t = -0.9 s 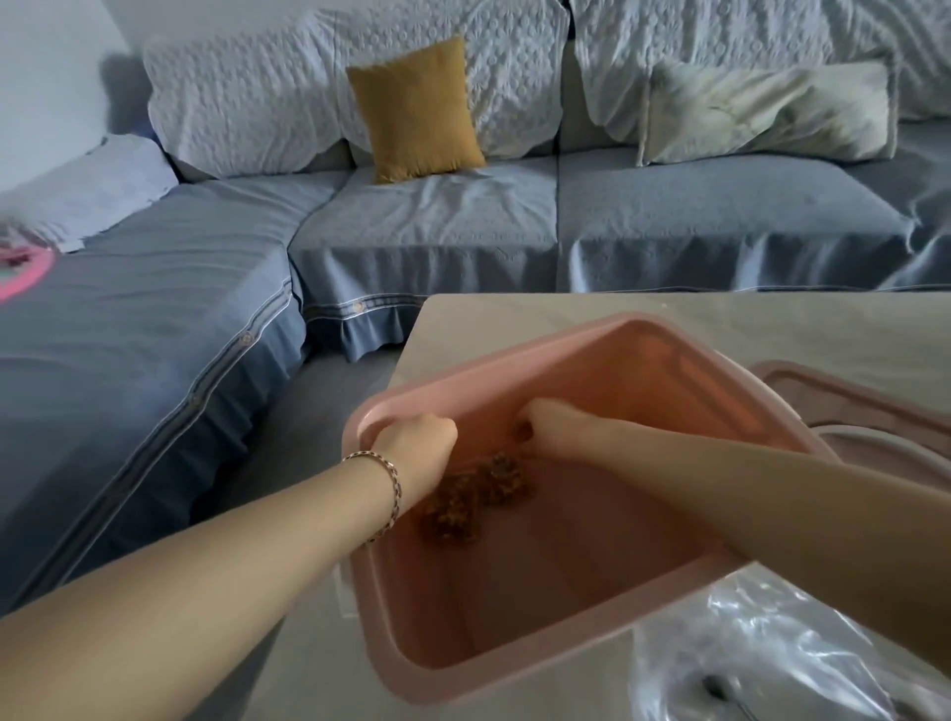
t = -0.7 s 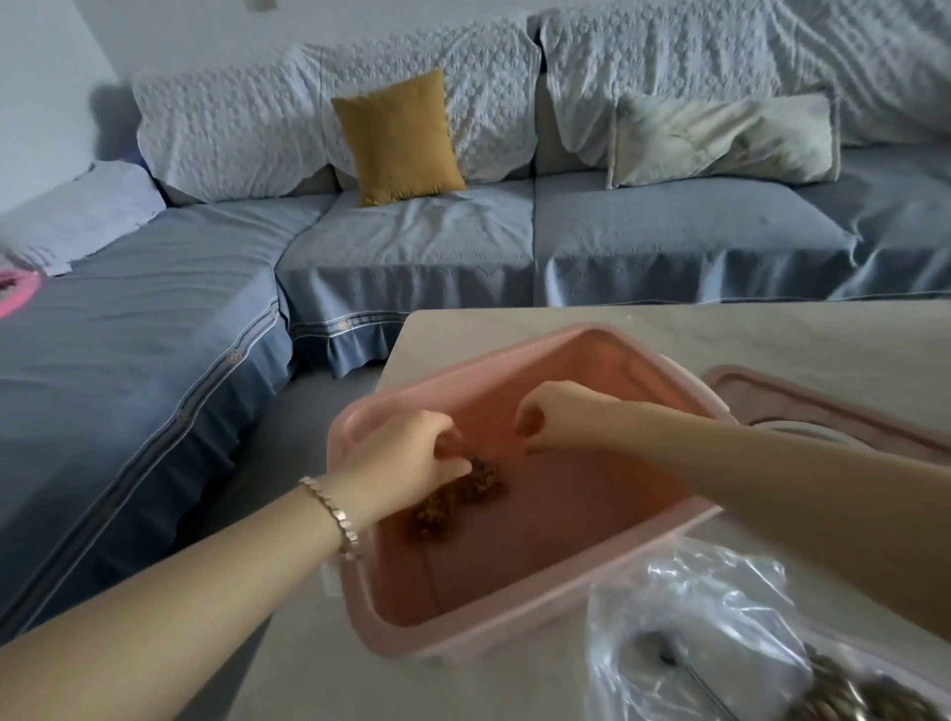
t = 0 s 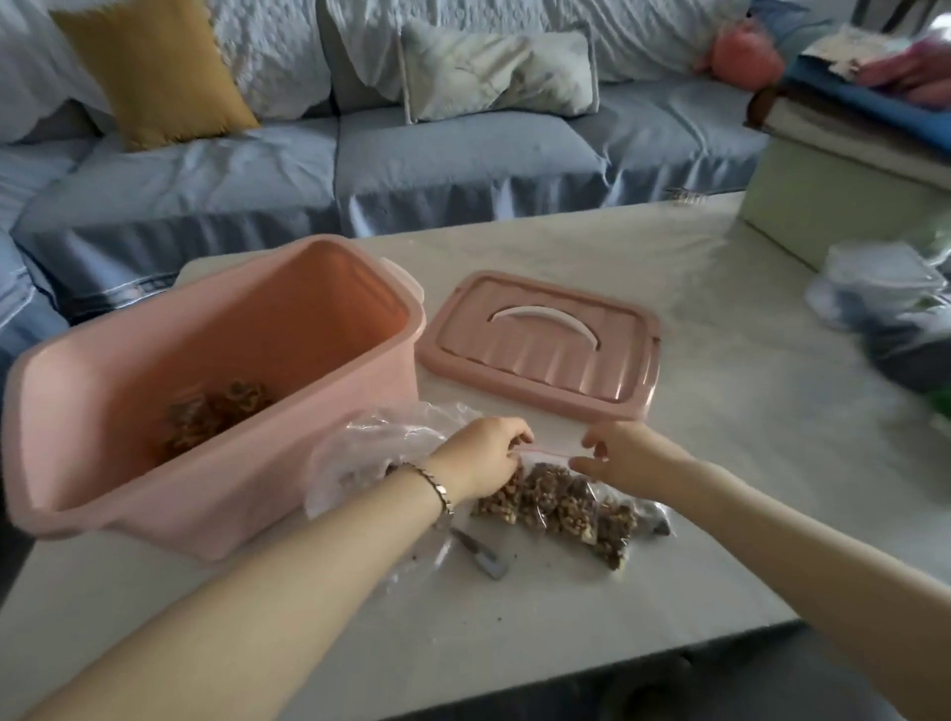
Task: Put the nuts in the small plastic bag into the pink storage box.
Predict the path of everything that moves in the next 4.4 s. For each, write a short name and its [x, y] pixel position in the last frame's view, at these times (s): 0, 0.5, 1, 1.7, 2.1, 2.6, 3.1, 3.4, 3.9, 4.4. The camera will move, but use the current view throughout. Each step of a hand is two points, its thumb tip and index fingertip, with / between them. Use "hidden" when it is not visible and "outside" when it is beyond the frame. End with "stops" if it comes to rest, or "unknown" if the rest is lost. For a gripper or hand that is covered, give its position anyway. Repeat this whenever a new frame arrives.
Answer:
small plastic bag of nuts: [502, 495] [507, 501] [476, 479] [242, 382] [254, 395] [211, 405] hidden hidden hidden hidden
small plastic bag of nuts: [562, 500] [569, 511] [537, 443] [334, 345] [316, 367] [301, 370] [301, 370] [301, 370] hidden hidden
small plastic bag of nuts: [615, 532] [615, 532] [615, 532] [615, 532] [615, 532] [615, 532] [615, 532] [619, 541] [422, 351] [267, 369]
small plastic bag of nuts: [651, 517] [651, 517] [651, 517] [651, 517] [651, 517] [651, 517] [651, 517] [653, 513] [539, 385] [330, 344]
left hand: [520, 451]/[534, 433] [539, 467]/[540, 466] [488, 428]/[491, 431] [244, 337]/[250, 337] [230, 368]/[246, 368] [268, 328]/[273, 326] [597, 484]/[598, 456] [620, 492]/[622, 491] [393, 306]/[397, 318] [253, 348]/[250, 353]
right hand: [568, 463]/[583, 444] [582, 475]/[580, 476] [539, 410]/[534, 407] [323, 319]/[316, 327] [316, 336]/[315, 343] [318, 316]/[313, 316] [651, 467]/[647, 449] [630, 472]/[626, 452] [537, 346]/[533, 345] [328, 322]/[327, 321]

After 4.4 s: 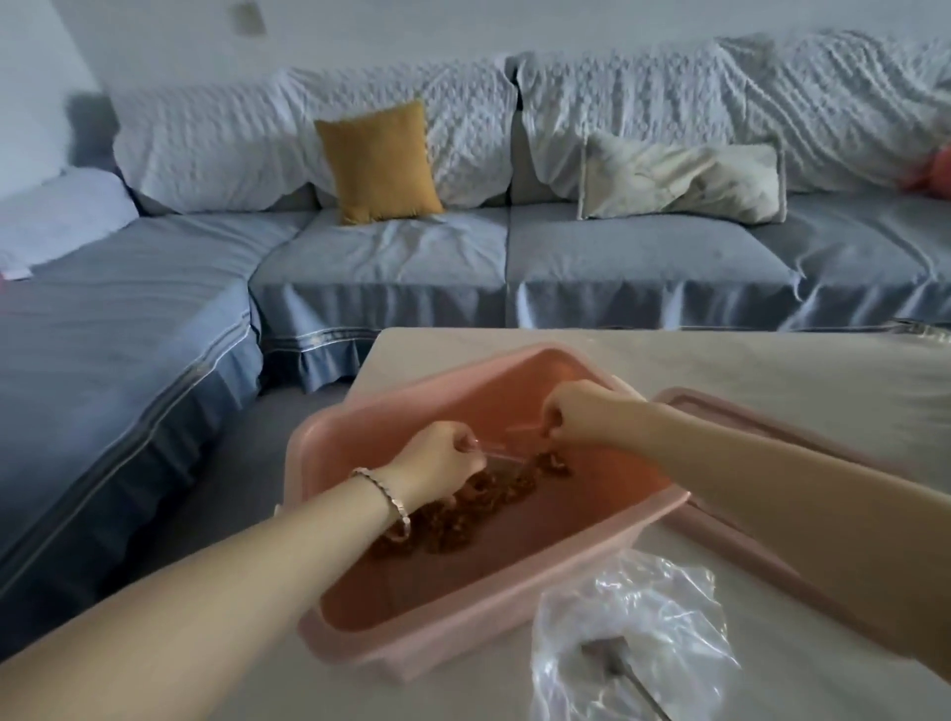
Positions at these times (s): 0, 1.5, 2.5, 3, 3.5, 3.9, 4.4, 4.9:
pink storage box: [475, 513] [491, 524] [505, 599] [503, 592] [495, 572] [494, 555] [489, 554] [447, 512]
pink lid with white handle: [765, 476] [771, 493] [505, 465] [485, 459] [480, 455] [476, 439] [476, 439] [432, 422]
left hand: [480, 453]/[480, 459] [551, 553]/[530, 551] [365, 517]/[313, 502] [319, 553]/[310, 534] [317, 529]/[304, 498] [320, 494]/[265, 442] [312, 494]/[307, 491] [315, 504]/[260, 472]
right hand: [546, 433]/[541, 430] [792, 575]/[797, 562] [607, 568]/[585, 522] [643, 429]/[634, 407] [611, 393]/[587, 377] [620, 396]/[654, 378] [637, 435]/[645, 454] [570, 403]/[593, 388]

